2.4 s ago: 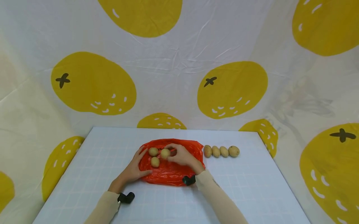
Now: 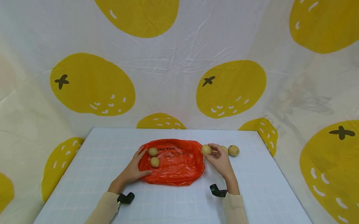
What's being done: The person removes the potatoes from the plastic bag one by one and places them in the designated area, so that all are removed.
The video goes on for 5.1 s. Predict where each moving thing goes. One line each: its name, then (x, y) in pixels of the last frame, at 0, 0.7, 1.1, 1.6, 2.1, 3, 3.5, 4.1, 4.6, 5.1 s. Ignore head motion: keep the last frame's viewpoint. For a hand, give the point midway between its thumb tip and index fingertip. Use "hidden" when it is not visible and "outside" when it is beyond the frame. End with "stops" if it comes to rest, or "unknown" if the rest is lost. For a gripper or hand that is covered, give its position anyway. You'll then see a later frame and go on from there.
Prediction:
small yellow potato: (206, 150) (209, 155) (209, 158) stops
right hand: (206, 151) (209, 157) (209, 159) (209, 161) (210, 162) (209, 161) (210, 161) (214, 154) (206, 147) (186, 145)

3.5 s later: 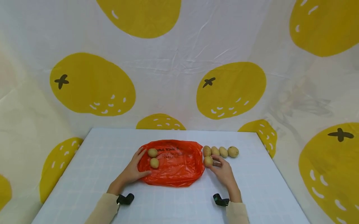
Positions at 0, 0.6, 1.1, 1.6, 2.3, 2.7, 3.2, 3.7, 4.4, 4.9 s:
right hand: (210, 162) (214, 155) (206, 148) (186, 145) (168, 149) (163, 149) (161, 148) (156, 149) (152, 153) (151, 153)

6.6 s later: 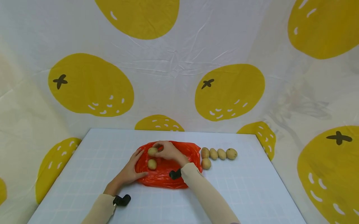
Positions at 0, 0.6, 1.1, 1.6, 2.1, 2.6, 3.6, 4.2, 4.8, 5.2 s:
small yellow potato: (153, 151) (159, 148) (170, 147) (180, 148) (193, 150) (202, 152) (212, 157) (215, 160) stops
right hand: (151, 153) (158, 149) (170, 148) (180, 150) (194, 153) (202, 155) (213, 158) (216, 161) stops

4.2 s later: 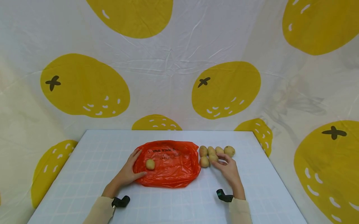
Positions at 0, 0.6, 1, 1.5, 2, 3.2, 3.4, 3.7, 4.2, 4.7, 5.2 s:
right hand: (214, 160) (214, 161) (215, 161) (214, 162) (214, 163) (214, 163) (214, 163) (215, 163) (221, 157) (211, 149) (191, 142)

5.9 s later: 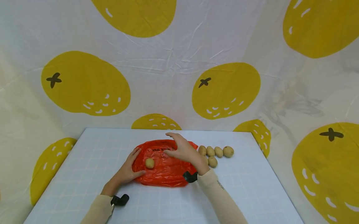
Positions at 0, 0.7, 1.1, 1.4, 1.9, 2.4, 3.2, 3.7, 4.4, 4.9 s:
right hand: (163, 144) (152, 151) (149, 155) (149, 159) (148, 164) (146, 165) (147, 165) (146, 165) (147, 164) (151, 161)

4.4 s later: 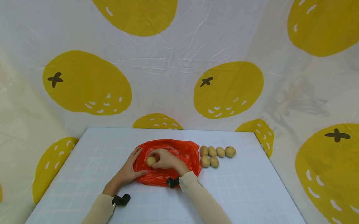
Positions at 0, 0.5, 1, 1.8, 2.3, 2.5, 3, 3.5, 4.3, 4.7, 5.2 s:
small yellow potato: (151, 161) (155, 159) (160, 155) (173, 151) (182, 150) (186, 148) (196, 149) (202, 151) (210, 155) (214, 158) (219, 159)
right hand: (148, 164) (152, 161) (159, 158) (172, 153) (182, 150) (185, 150) (195, 149) (202, 152) (209, 156) (213, 158) (220, 159)

